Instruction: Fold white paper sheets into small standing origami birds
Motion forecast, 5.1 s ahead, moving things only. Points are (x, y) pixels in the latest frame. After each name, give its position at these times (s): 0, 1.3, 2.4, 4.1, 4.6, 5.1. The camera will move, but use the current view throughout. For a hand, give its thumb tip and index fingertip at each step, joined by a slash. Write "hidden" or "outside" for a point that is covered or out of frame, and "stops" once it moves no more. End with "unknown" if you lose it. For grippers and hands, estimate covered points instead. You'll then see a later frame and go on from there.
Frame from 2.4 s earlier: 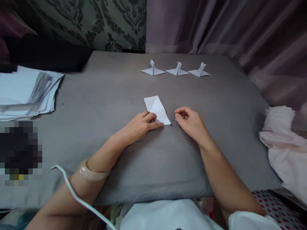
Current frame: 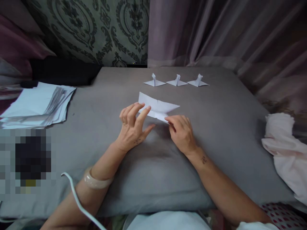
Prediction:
partly folded white origami paper: (157, 109) (153, 114) (154, 114) (153, 116) (156, 114) (158, 114)
left hand: (153, 125)/(152, 111) (156, 123)/(154, 122) (156, 123)/(154, 123) (146, 126)/(144, 124) (154, 120)/(148, 108) (154, 126)/(158, 126)
right hand: (171, 124)/(163, 121) (170, 126)/(169, 127) (173, 126)/(172, 124) (168, 131)/(158, 128) (167, 132)/(156, 127) (167, 133)/(156, 127)

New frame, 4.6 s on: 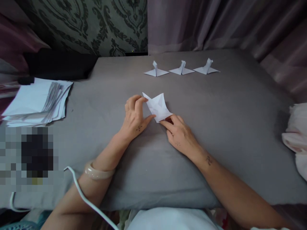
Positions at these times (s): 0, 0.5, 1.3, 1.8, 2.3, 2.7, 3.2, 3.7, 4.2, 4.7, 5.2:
left hand: (156, 115)/(149, 101) (156, 122)/(160, 121) (154, 126)/(160, 123) (154, 127)/(160, 124) (156, 125)/(159, 124) (161, 123)/(158, 124) (160, 126)/(158, 126) (156, 126)/(158, 123) (157, 128)/(160, 124) (161, 121)/(161, 121) (162, 121)/(160, 121)
right hand: (170, 128)/(158, 122) (170, 128)/(158, 123) (174, 118)/(171, 124) (173, 116)/(173, 125) (173, 118)/(173, 123) (174, 118)/(173, 122) (173, 119)/(174, 123) stops

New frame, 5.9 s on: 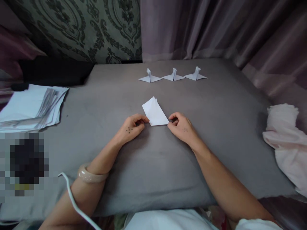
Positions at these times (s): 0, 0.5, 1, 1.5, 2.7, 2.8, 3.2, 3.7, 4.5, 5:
partly folded white origami paper: (154, 112) (147, 111) (150, 121) (146, 117) stops
left hand: (142, 125)/(149, 122) (143, 120)/(135, 99) (147, 133)/(151, 132) (152, 126)/(147, 132) (153, 126)/(149, 130) (153, 127)/(151, 130) (151, 128)/(153, 129) (152, 124)/(148, 129) stops
right hand: (170, 123)/(169, 120) (163, 120)/(158, 121) (165, 125)/(159, 125) (166, 123)/(164, 124) (167, 123)/(165, 123) (167, 123)/(164, 123) (167, 126)/(163, 126) (165, 125)/(165, 125) (164, 124)/(165, 125) (170, 122)/(167, 121)

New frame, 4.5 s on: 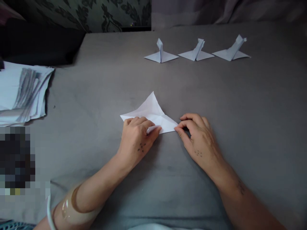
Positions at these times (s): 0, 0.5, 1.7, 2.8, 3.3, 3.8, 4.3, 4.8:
partly folded white origami paper: (151, 116) (153, 116) (151, 117) (155, 119) (158, 120) (159, 117) stops
left hand: (160, 128)/(155, 132) (159, 128)/(154, 130) (155, 126)/(148, 132) (148, 133)/(153, 133) (160, 135)/(154, 121) (158, 135)/(161, 135) (153, 142)/(161, 139) (152, 143)/(163, 137)
right hand: (178, 128)/(178, 129) (187, 127)/(182, 126) (175, 140)/(159, 137) (173, 140)/(158, 135) (174, 141)/(157, 137) (174, 139)/(158, 136) (178, 136)/(168, 136) (180, 128)/(179, 133)

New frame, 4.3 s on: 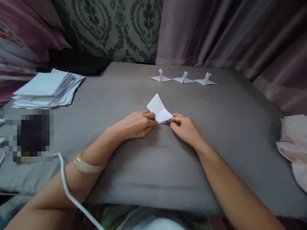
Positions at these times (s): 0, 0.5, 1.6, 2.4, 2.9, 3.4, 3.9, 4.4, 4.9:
left hand: (153, 125)/(158, 127) (152, 126)/(160, 125) (157, 124)/(172, 122) (139, 108)/(145, 104) (152, 121)/(156, 123) (159, 124)/(156, 125) (160, 121)/(155, 124) (161, 120)/(157, 119) (161, 121)/(158, 119)
right hand: (171, 124)/(164, 124) (172, 119)/(172, 123) (178, 116)/(175, 120) (169, 119)/(170, 119) (177, 117)/(170, 118) (173, 122)/(171, 124) (173, 121)/(171, 123) (171, 121)/(173, 122) (174, 119)/(175, 119)

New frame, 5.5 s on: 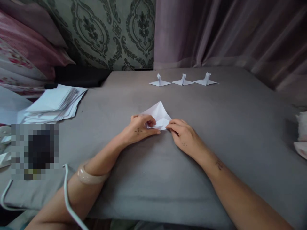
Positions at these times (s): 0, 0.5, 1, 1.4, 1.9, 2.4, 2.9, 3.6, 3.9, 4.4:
left hand: (161, 130)/(156, 126) (150, 126)/(146, 126) (155, 121)/(155, 121) (156, 119)/(143, 119) (157, 126)/(159, 126) (160, 133)/(161, 134) (161, 135)/(163, 133) (162, 134)/(166, 131) (166, 136)/(170, 129) (162, 128)/(163, 126)
right hand: (173, 129)/(164, 130) (174, 130)/(165, 130) (172, 132)/(162, 130) (172, 133)/(161, 129) (172, 133)/(161, 130) (170, 131)/(164, 131) (176, 121)/(174, 126) (178, 124)/(177, 121) (181, 123)/(178, 121) (176, 124)/(175, 120)

